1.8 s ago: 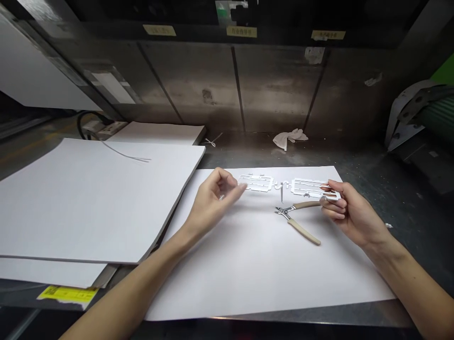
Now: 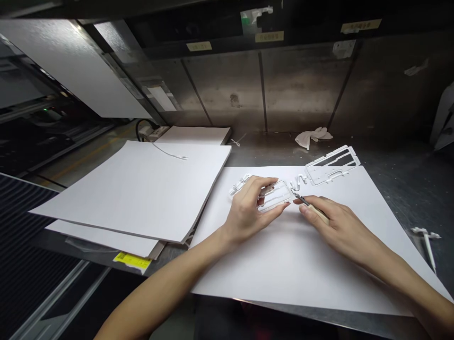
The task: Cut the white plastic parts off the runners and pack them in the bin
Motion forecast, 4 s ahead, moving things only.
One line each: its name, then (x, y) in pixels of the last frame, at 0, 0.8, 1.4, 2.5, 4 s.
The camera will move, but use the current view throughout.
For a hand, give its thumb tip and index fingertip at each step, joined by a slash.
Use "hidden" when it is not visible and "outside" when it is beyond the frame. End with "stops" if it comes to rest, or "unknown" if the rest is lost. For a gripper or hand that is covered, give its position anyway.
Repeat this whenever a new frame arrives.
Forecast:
beige-handled cutters: (309, 205) (305, 205) (310, 201) (317, 199) (312, 207)
white plastic frame part: (332, 164) (328, 174) (306, 180) (268, 187) (276, 194)
white plastic runner: (299, 182) (300, 188) (285, 182) (276, 154) (304, 182)
left hand: (286, 203)/(277, 183) (289, 208)/(280, 189) (286, 206)/(278, 188) (265, 173)/(277, 172) (285, 203)/(275, 171)
right hand: (299, 205)/(297, 214) (304, 206)/(302, 222) (306, 200)/(313, 219) (300, 197)/(300, 208) (302, 206)/(302, 218)

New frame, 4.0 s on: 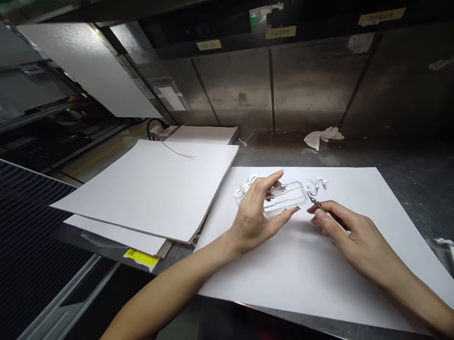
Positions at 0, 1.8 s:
beige-handled cutters: (323, 212) (316, 232)
left hand: (295, 207)/(286, 173) (275, 203)/(255, 174)
right hand: (314, 211)/(312, 223) (326, 210)/(319, 190)

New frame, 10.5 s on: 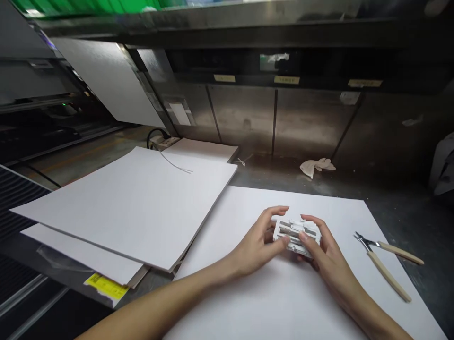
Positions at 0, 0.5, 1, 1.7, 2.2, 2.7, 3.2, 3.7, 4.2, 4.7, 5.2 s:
stack of white plastic parts: (297, 235) (296, 238) (297, 242) (298, 240) (292, 246) (293, 247) (293, 248) (302, 237) (307, 239) (307, 243) (307, 244)
left hand: (292, 239)/(288, 213) (298, 259)/(294, 228) (297, 257)/(291, 234) (295, 253)/(292, 227) (280, 260)/(294, 226) (279, 258)/(297, 234) (279, 256)/(297, 233) (285, 245)/(289, 210) (288, 246)/(292, 215) (293, 249)/(285, 219) (294, 248)/(281, 223)
right hand: (302, 228)/(301, 218) (305, 227)/(302, 217) (307, 231)/(299, 221) (306, 234)/(303, 220) (291, 259)/(290, 235) (292, 259)/(287, 235) (295, 259)/(287, 236) (302, 251)/(308, 230) (304, 252)/(317, 232) (302, 249)/(311, 227) (307, 244)/(306, 228)

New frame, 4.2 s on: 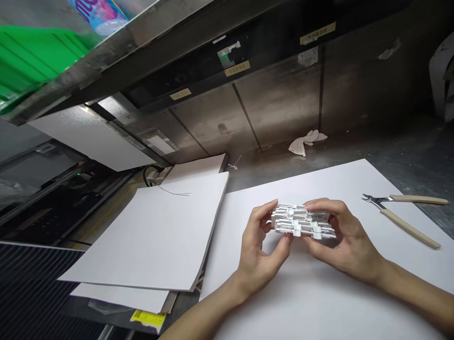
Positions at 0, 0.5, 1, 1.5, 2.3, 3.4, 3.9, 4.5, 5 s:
stack of white plastic parts: (302, 222) (305, 225) (304, 227) (299, 236) (300, 238) hidden hidden outside outside
left hand: (288, 234)/(279, 204) (291, 236)/(278, 208) (289, 235)/(276, 213) (290, 221)/(284, 225) (268, 210)/(285, 220) unknown
right hand: (305, 235)/(307, 212) (301, 232)/(305, 207) (302, 227)/(302, 209) (290, 236)/(294, 221) (293, 239)/(295, 220) unknown

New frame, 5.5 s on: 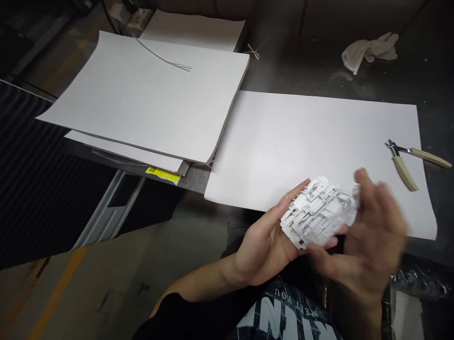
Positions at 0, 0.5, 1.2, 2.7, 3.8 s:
stack of white plastic parts: (319, 213) (337, 205) (332, 208) (410, 279) (371, 339)
clear plastic bin liner: (422, 297) (422, 297) (422, 297) (422, 297) outside
left hand: (290, 193)/(313, 180) (337, 250)/(335, 188) (338, 254)/(330, 185) (360, 294)/(429, 292) outside
right hand: (302, 252)/(385, 190) (358, 209)/(348, 167) (362, 212)/(344, 169) (406, 292)/(409, 235) (363, 335)/(375, 334)

